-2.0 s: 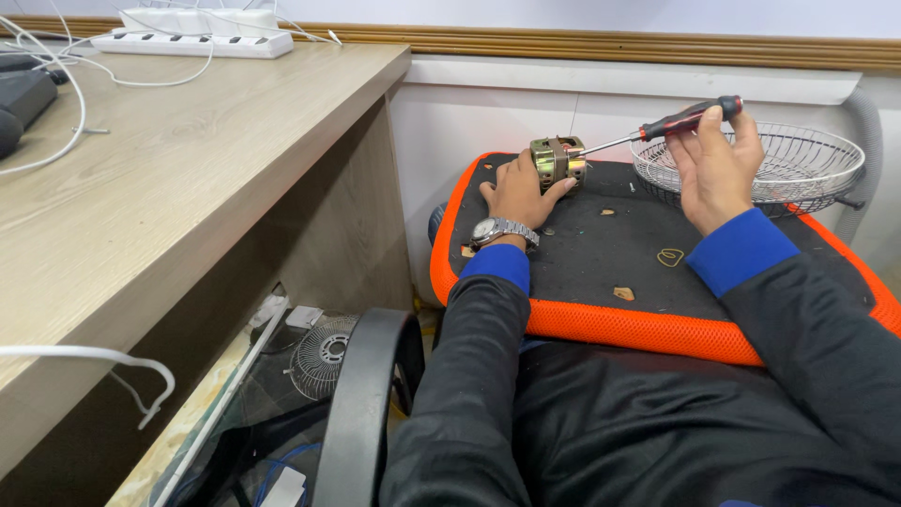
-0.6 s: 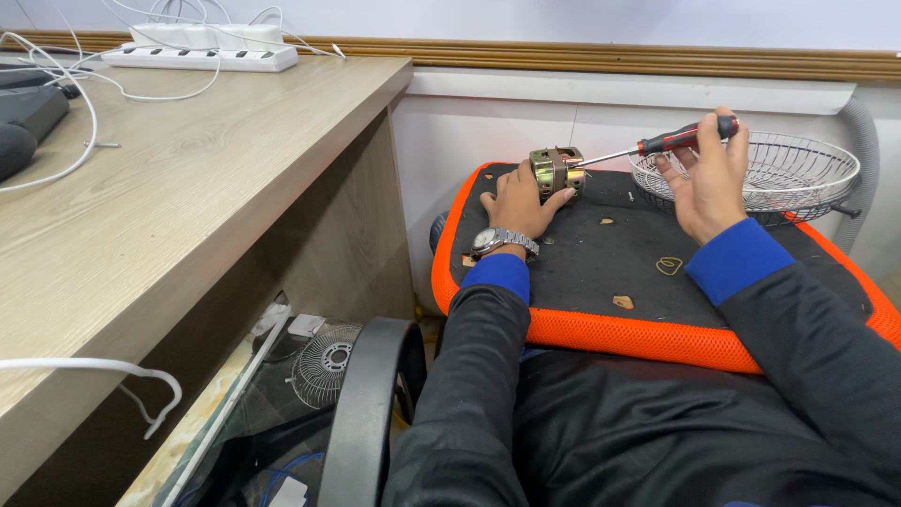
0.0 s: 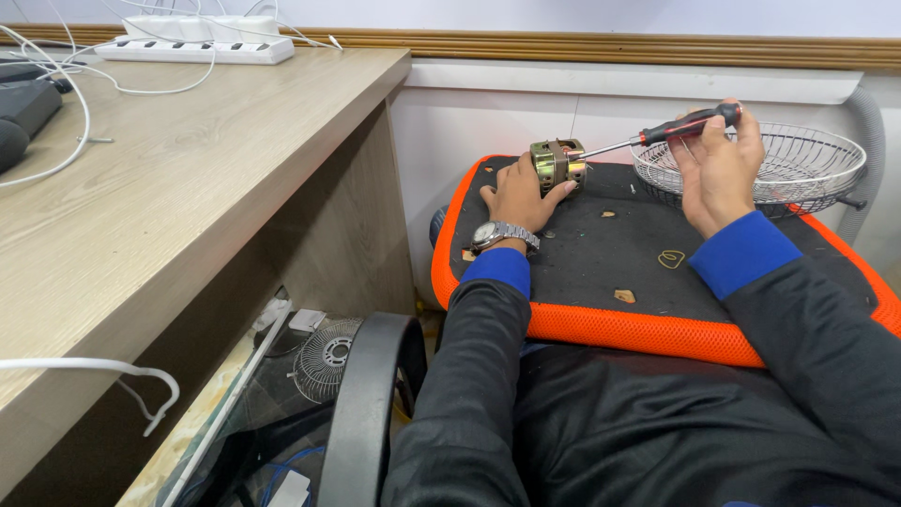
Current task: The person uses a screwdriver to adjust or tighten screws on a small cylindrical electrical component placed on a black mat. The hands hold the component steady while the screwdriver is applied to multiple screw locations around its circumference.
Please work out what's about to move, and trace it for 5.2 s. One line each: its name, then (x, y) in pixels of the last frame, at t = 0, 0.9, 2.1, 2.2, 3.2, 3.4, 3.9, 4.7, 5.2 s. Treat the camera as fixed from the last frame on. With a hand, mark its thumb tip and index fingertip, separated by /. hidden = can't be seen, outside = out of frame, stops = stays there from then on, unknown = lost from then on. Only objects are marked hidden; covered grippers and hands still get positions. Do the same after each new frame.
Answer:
right hand: (717, 112)/(725, 96) (716, 128)/(724, 104) (708, 119)/(735, 97) (713, 126)/(725, 103) (705, 117)/(727, 98) (712, 126)/(723, 100) (709, 115)/(730, 98) (695, 121)/(732, 96) (699, 122)/(730, 95)

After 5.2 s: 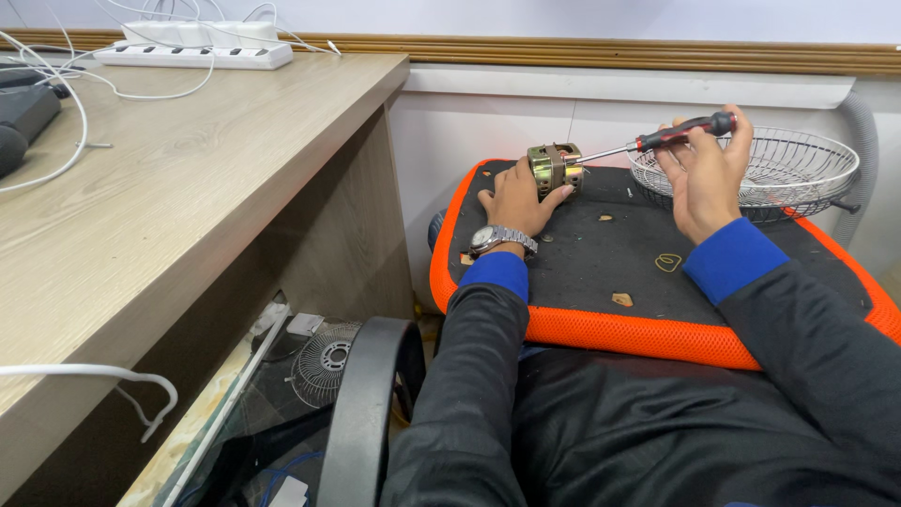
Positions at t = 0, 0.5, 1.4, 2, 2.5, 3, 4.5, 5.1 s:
right hand: (695, 127)/(726, 101) (703, 133)/(725, 102) (711, 128)/(720, 116) (702, 121)/(729, 97) (709, 117)/(709, 111) (712, 126)/(706, 130) (707, 122)/(711, 110) (703, 122)/(713, 109)

